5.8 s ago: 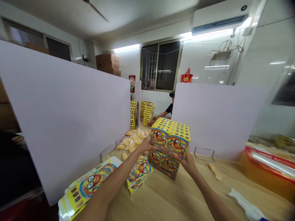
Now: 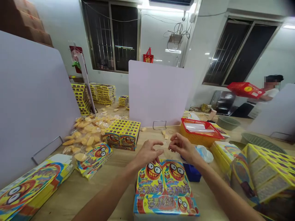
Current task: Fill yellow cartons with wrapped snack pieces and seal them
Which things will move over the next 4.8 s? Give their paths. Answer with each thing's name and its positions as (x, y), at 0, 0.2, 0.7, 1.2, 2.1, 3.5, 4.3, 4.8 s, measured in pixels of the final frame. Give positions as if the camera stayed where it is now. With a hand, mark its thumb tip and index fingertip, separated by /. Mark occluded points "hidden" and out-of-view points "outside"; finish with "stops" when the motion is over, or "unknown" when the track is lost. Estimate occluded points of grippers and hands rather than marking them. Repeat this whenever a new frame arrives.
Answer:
clear plastic wrapping sleeve: (167, 150) (165, 155) (165, 163) (166, 167) (168, 184) outside outside (185, 216)
left hand: (164, 150)/(165, 146) (166, 150)/(166, 152) (169, 154)/(171, 158) (167, 157)/(166, 157) (145, 174)/(146, 174) (201, 218)/outside (202, 220)/outside (199, 193)/(193, 189)
right hand: (170, 145)/(172, 142) (169, 149)/(169, 151) (167, 152)/(165, 155) (169, 154)/(168, 154) (190, 172)/(189, 171) (207, 214)/outside outside outside

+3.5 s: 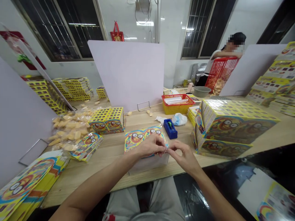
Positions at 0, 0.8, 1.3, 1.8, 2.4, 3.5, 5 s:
clear plastic wrapping sleeve: (161, 158) (162, 163) (156, 154) (154, 166) (167, 160) (151, 162) (145, 151)
left hand: (165, 151)/(167, 154) (167, 152)/(167, 156) (164, 139)/(161, 139) (166, 135)/(172, 139) (160, 151)/(164, 146) (129, 167)/(128, 173) (128, 155)/(125, 162)
right hand: (168, 148)/(169, 152) (172, 155)/(172, 161) (186, 212)/(185, 218) outside (181, 148)/(184, 151) (171, 150)/(177, 155) (163, 146)/(169, 149)

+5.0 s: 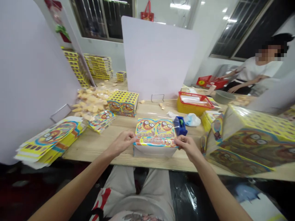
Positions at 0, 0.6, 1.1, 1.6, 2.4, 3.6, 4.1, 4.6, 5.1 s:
yellow cartoon carton bundle: (155, 136) (155, 136) (155, 136) (155, 138) (146, 133) (146, 133) (146, 133) (148, 134) (150, 128)
clear plastic wrapping sleeve: (155, 138) (155, 137) (156, 140) (156, 146) (140, 167) (139, 152) (149, 113) (149, 121) (151, 109)
right hand: (174, 139)/(178, 144) (174, 140)/(178, 144) (174, 141)/(179, 144) (171, 136)/(168, 141) (158, 175)/(154, 171) (165, 173)/(166, 157) (162, 114)/(165, 117) (161, 116)/(163, 119) (163, 112)/(164, 116)

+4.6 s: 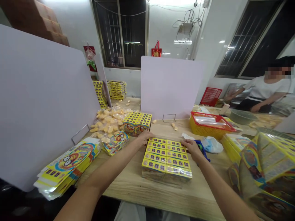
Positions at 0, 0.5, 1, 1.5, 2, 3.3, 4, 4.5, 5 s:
yellow cartoon carton bundle: (166, 161) (167, 154) (168, 157) stops
clear plastic wrapping sleeve: (167, 145) (169, 133) (162, 211) outside outside outside outside outside outside
right hand: (180, 141)/(182, 144) (183, 137)/(184, 141) outside outside outside outside outside outside unknown

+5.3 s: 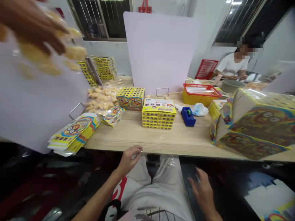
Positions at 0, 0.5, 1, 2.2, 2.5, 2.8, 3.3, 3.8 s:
yellow cartoon carton bundle: (159, 114) (159, 114) (159, 114) (159, 114) (159, 114) (159, 114) (158, 120) (158, 120)
clear plastic wrapping sleeve: (161, 162) (159, 150) (159, 148) (160, 117) (158, 114) (158, 117) stops
left hand: (141, 154)/(143, 155) (139, 152)/(143, 154) (141, 150)/(143, 150) (139, 119)/(141, 122) (144, 110)/(141, 115) (145, 113)/(141, 117) stops
right hand: (193, 179)/(196, 170) (179, 163)/(177, 161) (176, 172)/(183, 159) (181, 121)/(180, 124) (175, 111)/(175, 116) (174, 114)/(175, 117) stops

